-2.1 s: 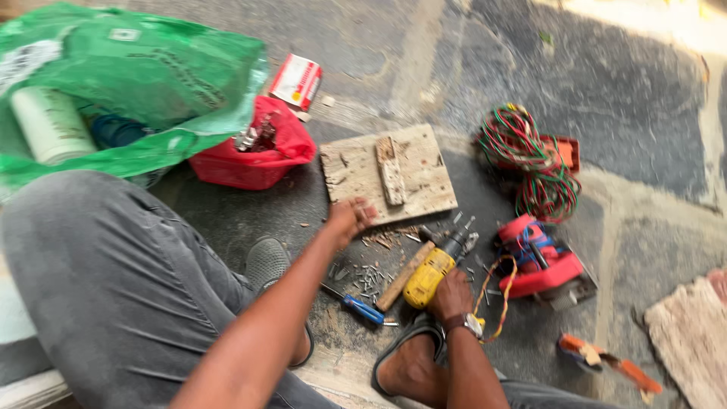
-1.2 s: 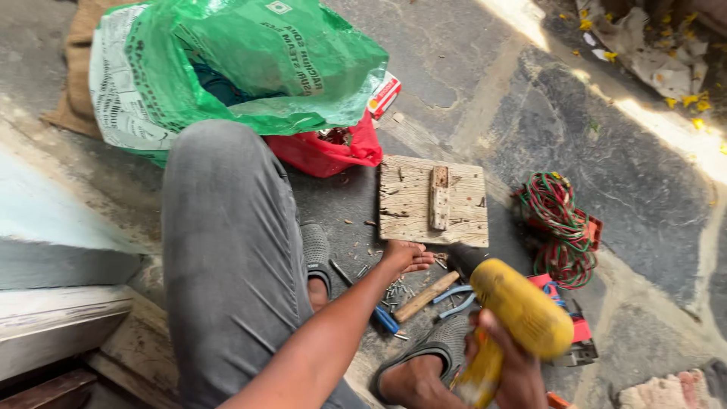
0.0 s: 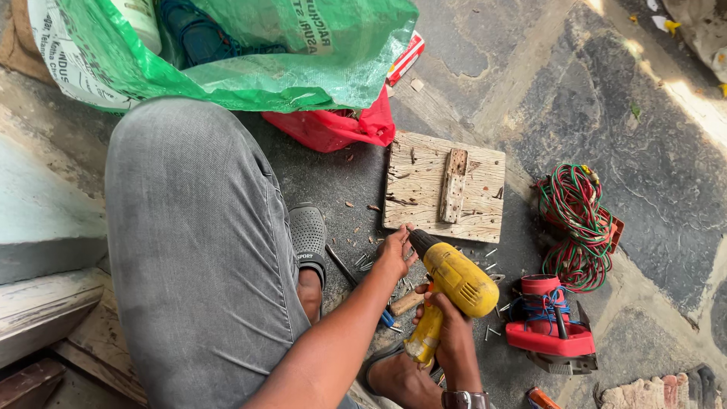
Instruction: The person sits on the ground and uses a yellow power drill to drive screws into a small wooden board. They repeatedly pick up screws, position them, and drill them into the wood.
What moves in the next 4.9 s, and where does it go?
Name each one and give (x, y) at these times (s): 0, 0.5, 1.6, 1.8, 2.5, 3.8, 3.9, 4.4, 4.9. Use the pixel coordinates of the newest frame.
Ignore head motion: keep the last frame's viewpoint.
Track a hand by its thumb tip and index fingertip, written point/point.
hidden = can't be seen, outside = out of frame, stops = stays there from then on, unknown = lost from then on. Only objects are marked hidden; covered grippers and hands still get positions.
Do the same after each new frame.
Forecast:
yellow power drill: (454, 282) (443, 259) (460, 233) (454, 232) (473, 260) (469, 333) (473, 327) (464, 311) (450, 304)
left hand: (404, 226)/(410, 227) (398, 213)/(401, 217) (401, 242)/(401, 242) (399, 245)/(398, 243) (399, 231)/(403, 227) (439, 235)/(441, 231) (436, 232)/(436, 230) (425, 236)/(433, 239) (412, 237)/(413, 240)
right hand: (433, 294)/(429, 287) (424, 283)/(423, 269) (438, 256)/(436, 250) (429, 255)/(430, 250) (447, 267)/(439, 260) (431, 340)/(438, 322) (434, 335)/(442, 316) (427, 324)/(435, 302) (417, 320)/(428, 296)

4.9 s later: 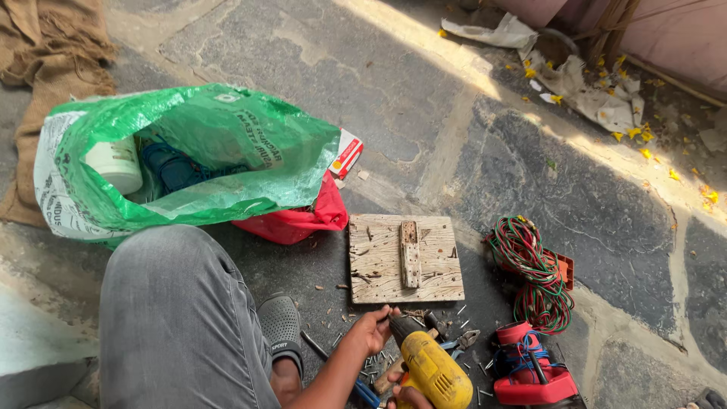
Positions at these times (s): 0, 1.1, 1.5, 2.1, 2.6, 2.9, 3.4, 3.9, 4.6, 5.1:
yellow power drill: (432, 367) (418, 339) (417, 338) (433, 298) (424, 299) (494, 358) (501, 405) (463, 370) (427, 357) (428, 321)
small metal screw: hidden hidden hidden hidden hidden hidden hidden (407, 314) (387, 309) (378, 305)
left hand: (386, 307)/(387, 310) (376, 308)/(382, 307) (378, 306)/(382, 305) (457, 262)/(450, 280) (409, 250)/(417, 259) (384, 314)/(384, 317) (375, 348)/(374, 350) (401, 309)/(408, 311) (383, 306)/(389, 308) (372, 294)/(378, 305)
right hand: (403, 392)/(410, 363) (394, 365)/(401, 337) (396, 367)/(402, 335) (408, 323)/(410, 325) (410, 329)/(408, 327) (469, 382)/(456, 375) outside/(468, 401) (440, 393)/(436, 375) (404, 377)/(399, 363) (410, 341)/(405, 336)

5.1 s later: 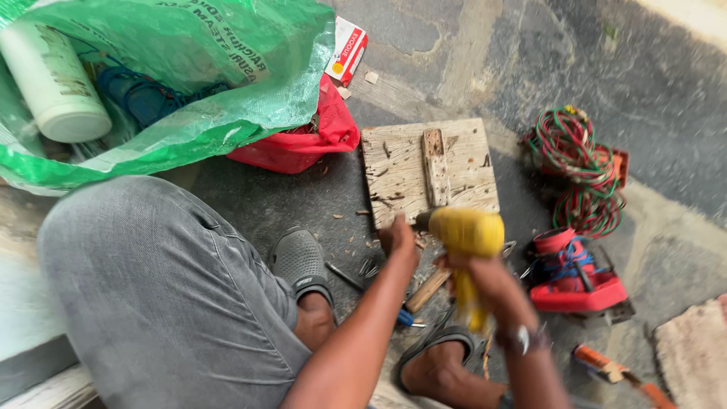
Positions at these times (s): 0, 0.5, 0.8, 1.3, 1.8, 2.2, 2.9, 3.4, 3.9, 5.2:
yellow power drill: (466, 239) (467, 217) (475, 224) (515, 323) (498, 323) (499, 319) (507, 310) (488, 298) (470, 285) (478, 211)
small metal screw: hidden hidden hidden hidden hidden hidden (440, 238) (431, 230) (428, 226) hidden
left hand: (399, 211)/(406, 222) (505, 175)/(486, 196) (500, 185)/(489, 205) (415, 266)/(415, 258) (413, 260)/(411, 261) (417, 259)/(417, 257) (432, 238)/(438, 238) (427, 225)/(433, 231) (424, 227)/(434, 225) (515, 207)/(497, 200)
right hand: (446, 260)/(439, 255) (441, 240)/(439, 244) (443, 250)/(444, 250) (486, 343)/(480, 331) (471, 337)/(465, 326) (472, 336)/(470, 321) (476, 325)/(470, 307) (456, 315)/(448, 299) (442, 300)/(443, 284) (451, 249)/(455, 253)

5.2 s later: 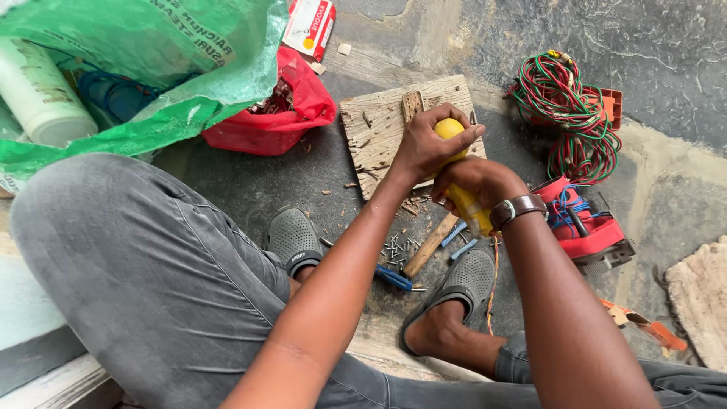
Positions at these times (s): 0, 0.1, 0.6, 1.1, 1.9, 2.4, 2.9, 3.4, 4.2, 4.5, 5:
yellow power drill: (452, 148) (453, 148) (452, 166) (462, 190) (510, 230) (511, 225) (505, 223) (489, 218) (480, 198) (484, 169) (482, 168)
left hand: (482, 133)/(467, 131) (483, 135)/(467, 133) (407, 209)/(403, 211) (399, 222)/(399, 222) (396, 213)/(397, 208) (435, 187)/(432, 185) (437, 174)/(444, 187) (439, 177)/(447, 178) (438, 181)/(448, 182) (430, 125)/(429, 131) (432, 166)/(440, 157)
right hand: (433, 193)/(439, 197) (434, 195)/(438, 197) (435, 198)/(434, 196) (444, 213)/(443, 204) (486, 247)/(480, 237) (482, 240)/(474, 231) (474, 239)/(461, 230) (456, 235)/(450, 226) (457, 219)/(455, 210) (467, 193)/(466, 186) (466, 197)/(463, 191)

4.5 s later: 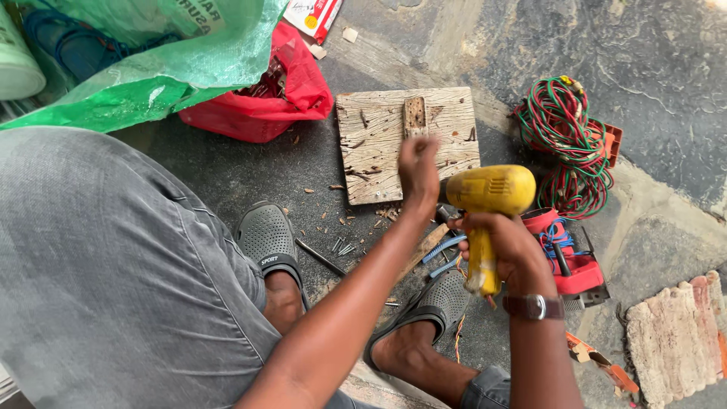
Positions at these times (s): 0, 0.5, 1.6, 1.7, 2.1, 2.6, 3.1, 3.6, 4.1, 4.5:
yellow power drill: (487, 198) (488, 198) (486, 195) (488, 195) (469, 205) (513, 212) (576, 317) (555, 303) (545, 281) (513, 259)
left hand: (436, 137)/(432, 142) (428, 180)/(438, 171) (423, 176)/(432, 182) (423, 177)/(432, 183) (423, 177)/(438, 177) (411, 202)/(406, 196) (394, 249)/(395, 245) (447, 219)/(446, 215) (453, 206)/(457, 213) (453, 197)/(463, 198)
right hand: (466, 221)/(464, 211) (466, 227)/(462, 217) (462, 226)/(463, 212) (463, 227)/(466, 212) (455, 236)/(457, 223) (491, 237)/(483, 227) (538, 341)/(525, 317) (519, 326)/(510, 299) (507, 300)/(499, 280) (480, 274)/(478, 259)

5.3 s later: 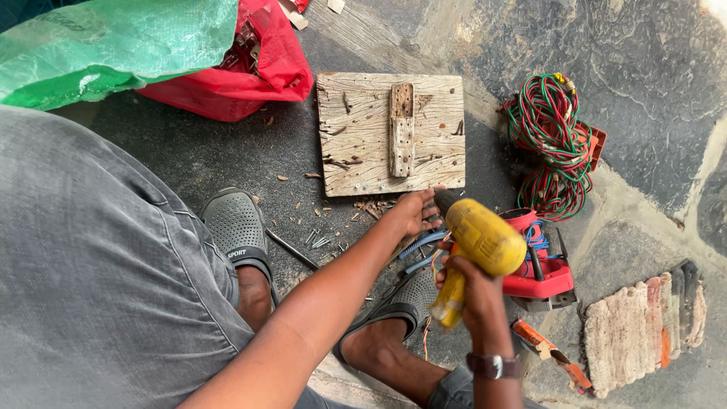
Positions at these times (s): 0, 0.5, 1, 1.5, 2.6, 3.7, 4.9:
yellow power drill: (479, 243) (505, 192) (496, 194) (524, 254) (524, 311) (521, 297) (535, 282)
small metal screw: hidden hidden hidden hidden (423, 210) (443, 215) (453, 213)
left hand: (432, 188)/(438, 196) (540, 204)/(529, 183) (531, 204)/(521, 183) (386, 223)/(389, 222) (416, 212)/(419, 212) (438, 215)/(443, 213) (443, 207)/(452, 209)
right hand: (450, 257)/(449, 243) (468, 208)/(462, 202) (461, 219)/(459, 212) (490, 275)/(475, 273) (489, 327)/(478, 308) (488, 314)/(484, 288) (501, 299)/(496, 279)

